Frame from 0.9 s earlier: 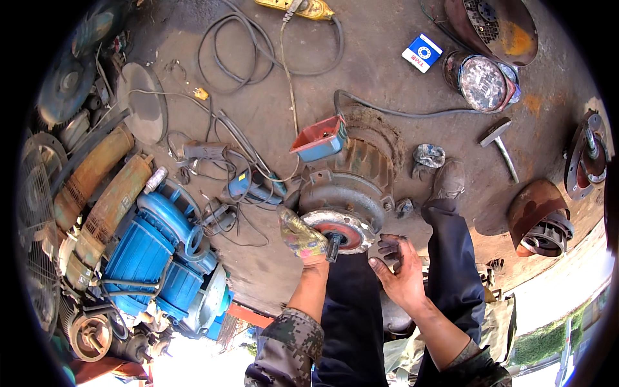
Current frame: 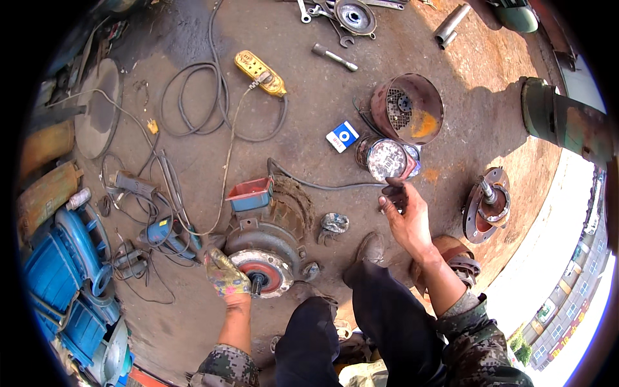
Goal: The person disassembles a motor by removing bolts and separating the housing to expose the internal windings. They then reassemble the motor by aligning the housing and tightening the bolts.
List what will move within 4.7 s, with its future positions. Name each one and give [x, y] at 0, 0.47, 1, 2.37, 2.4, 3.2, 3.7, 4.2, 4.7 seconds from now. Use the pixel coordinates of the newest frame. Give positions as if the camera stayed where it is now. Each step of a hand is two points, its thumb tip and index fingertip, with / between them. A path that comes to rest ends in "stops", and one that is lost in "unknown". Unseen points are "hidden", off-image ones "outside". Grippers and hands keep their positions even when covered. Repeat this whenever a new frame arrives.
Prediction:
left hand: [218, 252]/[210, 248] [210, 278]/[201, 263] [207, 254]/[203, 235] [207, 255]/[214, 240] [211, 256]/[215, 240] [238, 260]/[204, 243] [225, 278]/[231, 268] [313, 273]/[316, 259] [302, 269]/[309, 255]
right hand: [384, 200]/[390, 184] [406, 114]/[404, 101] [419, 115]/[416, 111] [364, 143]/[360, 131] [383, 133]/[379, 121] [414, 110]/[415, 106] [403, 171]/[409, 165] [322, 272]/[318, 265] [318, 270]/[309, 266]

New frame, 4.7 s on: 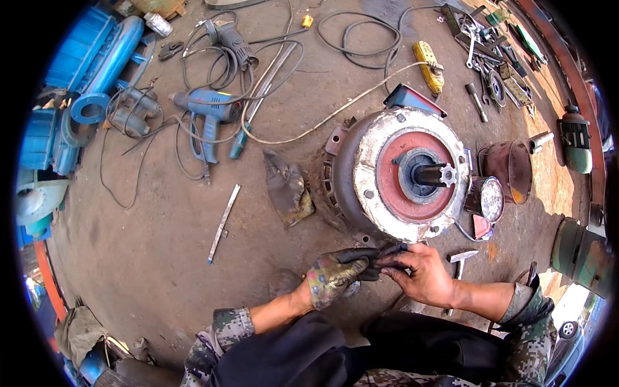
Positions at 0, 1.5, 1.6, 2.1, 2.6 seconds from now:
small dark metal bolts: [380, 262] [346, 237] [339, 235] [352, 264] [353, 271]
left hand: [362, 267]/[373, 256] [332, 252]/[342, 222] [324, 250]/[335, 222] [332, 276]/[339, 261] [340, 279]/[350, 263]
right hand: [385, 276]/[380, 264] [359, 251]/[340, 234] [354, 250]/[334, 233] [378, 284]/[351, 276] [378, 286]/[339, 267]

